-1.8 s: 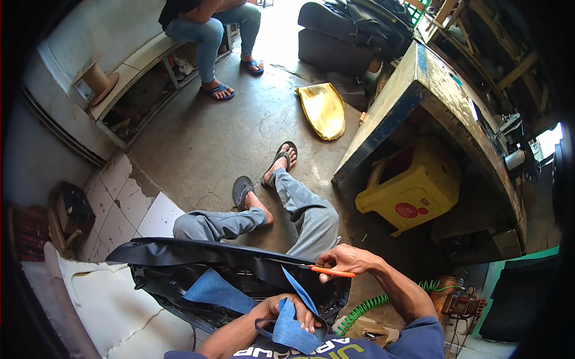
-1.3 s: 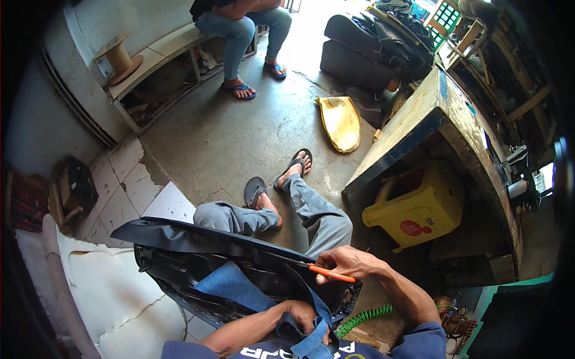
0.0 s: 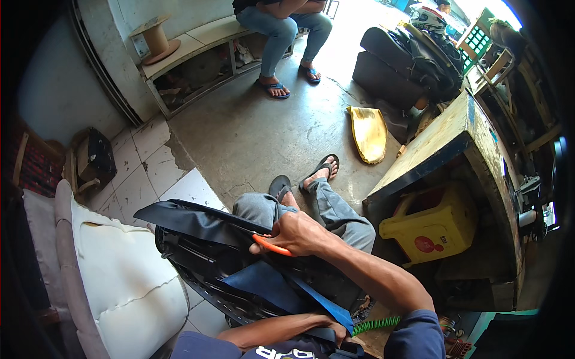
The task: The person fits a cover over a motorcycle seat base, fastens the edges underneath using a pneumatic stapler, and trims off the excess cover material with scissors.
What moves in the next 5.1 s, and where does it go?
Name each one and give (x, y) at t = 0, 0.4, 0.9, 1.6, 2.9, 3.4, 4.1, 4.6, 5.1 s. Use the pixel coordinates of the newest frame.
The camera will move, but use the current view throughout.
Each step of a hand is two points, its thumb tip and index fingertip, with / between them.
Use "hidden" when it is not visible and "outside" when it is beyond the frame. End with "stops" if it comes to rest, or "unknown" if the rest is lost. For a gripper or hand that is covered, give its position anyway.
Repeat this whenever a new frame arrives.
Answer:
black motorcycle seat: (252, 274) (254, 271) (254, 278) (227, 284) (301, 255) (314, 252) (315, 245) (312, 241) (316, 244)
orange-handled scissors: (257, 238) (275, 236) (365, 251) (397, 260) (404, 300) (356, 304) (336, 298) (343, 293) (350, 290)
black and blue strip of cover material: (332, 312) (332, 338) (269, 319) hidden (302, 290) (361, 256) stops
left hand: outside (325, 345)/(333, 334) (195, 276)/(210, 269) (131, 237)/(155, 213) (321, 218)/(307, 209) (346, 265)/(345, 258) (349, 260)/(346, 253) (343, 263)/(340, 255) (346, 266)/(343, 262)
right hand: (252, 249)/(282, 241) (274, 249)/(292, 241) (367, 266)/(355, 262) (396, 269)/(385, 265) (404, 300)/(395, 298) (359, 309)/(339, 308) (345, 303)/(315, 303) (351, 298)/(329, 299) (356, 294)/(336, 296)

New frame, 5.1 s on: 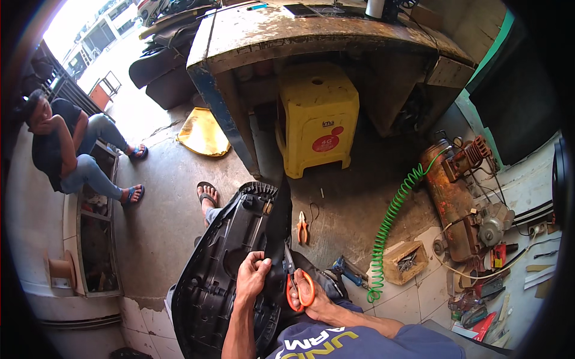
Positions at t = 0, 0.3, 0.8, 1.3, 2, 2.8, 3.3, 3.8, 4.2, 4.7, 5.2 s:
black motorcycle seat: (230, 276) (230, 274) (231, 274) (234, 277) (229, 279) (237, 289) (245, 295) (251, 301) stops
orange-handled scissors: (293, 272) (293, 278) (292, 260) (293, 256) (289, 263) (305, 264) (326, 268) (337, 256) (333, 246) (329, 237) (321, 229)
black and blue strip of cover material: (277, 238) (269, 243) (269, 251) (269, 262) (268, 282) (285, 256) (308, 258) (324, 267) (339, 272) (345, 274) (346, 274)
left hand: (270, 259)/(268, 257) (263, 263)/(264, 266) (266, 274)/(261, 284) (268, 291)/(258, 301) (271, 236)/(266, 232) (294, 268)/(289, 268) (319, 279)/(315, 282) (346, 292)/(342, 293) (360, 298)/(355, 298) (370, 305)/(364, 302) (374, 304)/(372, 298)
right hand: (300, 269)/(291, 286) (301, 274)/(290, 292) (302, 257)/(291, 276) (302, 256)/(291, 271) (299, 262)/(287, 279) (315, 259)/(308, 274) (340, 261)/(331, 279) (346, 248)/(341, 264) (340, 242)/(339, 258) (329, 238)/(337, 245) (324, 232)/(328, 238)

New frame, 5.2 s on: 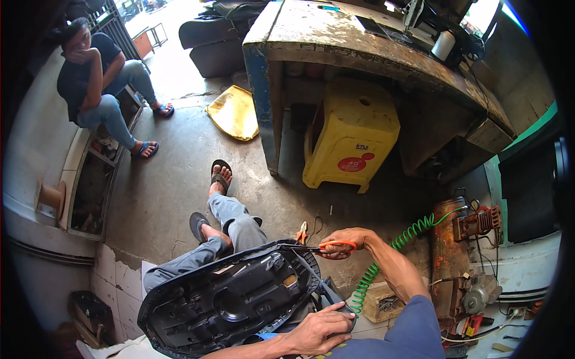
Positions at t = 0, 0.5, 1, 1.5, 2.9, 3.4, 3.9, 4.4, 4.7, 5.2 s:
orange-handled scissors: (322, 249) (340, 246) (327, 254) (312, 236) (304, 231) (291, 229) (280, 228) (269, 236) (265, 243) (327, 226)
black and blue strip of cover material: (332, 302) (179, 265) (177, 285) (170, 284) (175, 282) (175, 284) (176, 289) (175, 289) stops
left hand: (348, 338)/(349, 331) (170, 248)/(167, 244) (242, 254)/(242, 239) (255, 257)/(252, 248) (262, 255)/(260, 251) (258, 258)/(259, 254) (262, 257)/(260, 255) (259, 264)/(257, 262) (269, 269)/(267, 267) (171, 306)/(161, 291)
right hand: (324, 253)/(325, 259) (345, 254)/(345, 255) (334, 260)/(335, 263) (325, 242)/(328, 247) (316, 238)/(319, 244) (308, 238)/(313, 238) (301, 237)/(308, 236) (290, 247)/(304, 241) (284, 253)/(297, 248) (328, 232)/(334, 239)

